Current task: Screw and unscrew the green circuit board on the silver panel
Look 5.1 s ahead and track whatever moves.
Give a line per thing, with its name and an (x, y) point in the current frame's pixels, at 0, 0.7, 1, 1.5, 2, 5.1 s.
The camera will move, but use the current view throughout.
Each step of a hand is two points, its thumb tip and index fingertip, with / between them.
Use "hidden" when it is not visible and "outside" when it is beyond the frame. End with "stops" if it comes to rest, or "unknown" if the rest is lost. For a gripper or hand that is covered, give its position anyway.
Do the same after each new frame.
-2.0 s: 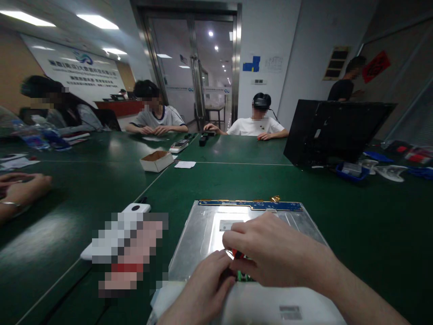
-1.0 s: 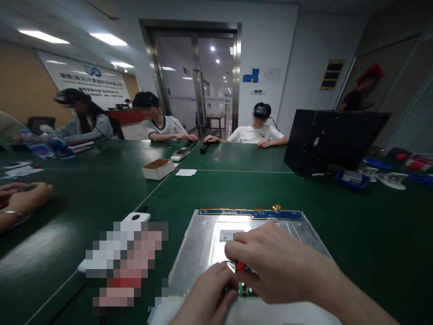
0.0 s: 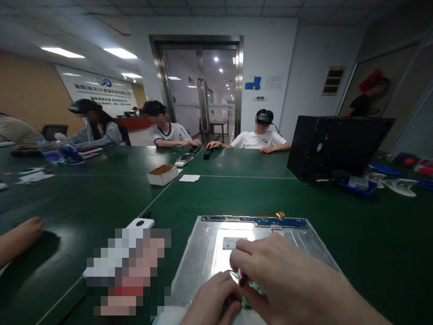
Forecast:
right hand: (247, 293)/(244, 284) (249, 284)/(245, 279) (243, 285)/(245, 278) (244, 284)/(241, 279) (241, 278)/(243, 275) (254, 297)/(249, 284)

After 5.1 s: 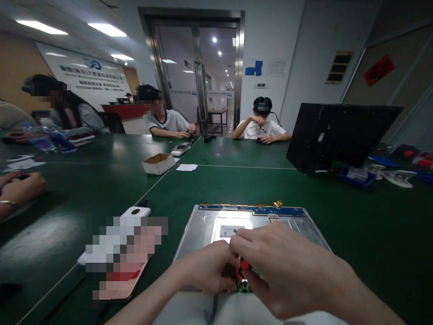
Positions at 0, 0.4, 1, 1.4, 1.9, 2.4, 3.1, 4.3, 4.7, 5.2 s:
right hand: (250, 285)/(245, 272) (248, 282)/(244, 273) (249, 280)/(243, 274) (241, 278)/(240, 271) (242, 276)/(241, 272) (237, 277)/(237, 269) (246, 283)/(243, 272) (238, 273)/(237, 266) (244, 277)/(241, 268) (245, 273)/(242, 270)

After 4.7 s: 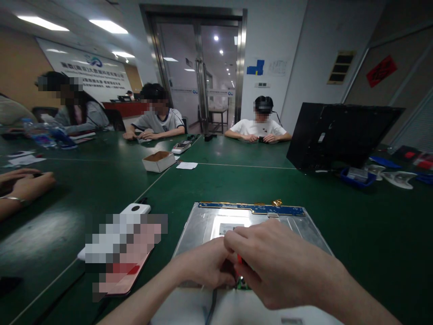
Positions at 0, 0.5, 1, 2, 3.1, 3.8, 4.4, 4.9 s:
orange and black screwdriver: (239, 260) (240, 263) (237, 272) (240, 266) (240, 269) (243, 264) (240, 264) (239, 263)
right hand: (243, 273)/(240, 265) (244, 269)/(241, 266) (246, 281)/(234, 272) (245, 280)/(239, 271) (243, 285)/(238, 271) (237, 274)/(237, 267) (244, 275)/(238, 269) (238, 267)/(238, 267)

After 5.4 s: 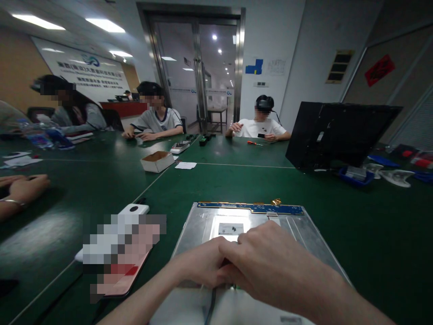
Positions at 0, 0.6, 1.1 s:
right hand: (226, 268)/(231, 267) (228, 268)/(229, 262) (243, 278)/(237, 265)

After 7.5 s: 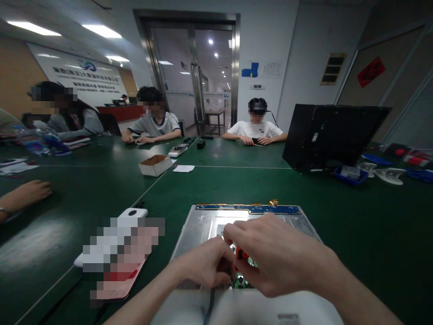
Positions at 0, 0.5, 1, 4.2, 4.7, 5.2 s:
left hand: (226, 283)/(234, 278) (226, 283)/(231, 280) (225, 281)/(224, 281) unknown
right hand: (240, 267)/(237, 257) (237, 263)/(235, 256) (227, 260)/(236, 252) (233, 272)/(234, 260) stops

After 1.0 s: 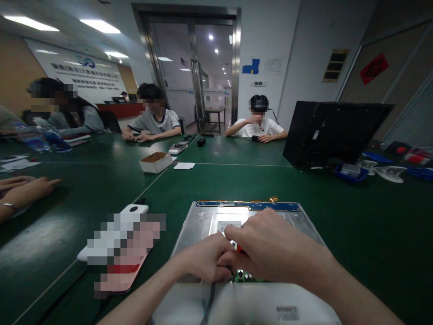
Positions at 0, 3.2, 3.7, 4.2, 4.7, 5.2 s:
orange and black screwdriver: (239, 249) (239, 254) (237, 257) (236, 256) (236, 256) (234, 263)
right hand: (227, 256)/(236, 248) (233, 267)/(234, 255) (236, 268)/(233, 257) (236, 266)/(233, 258) (235, 264)/(232, 258) (237, 271)/(230, 263)

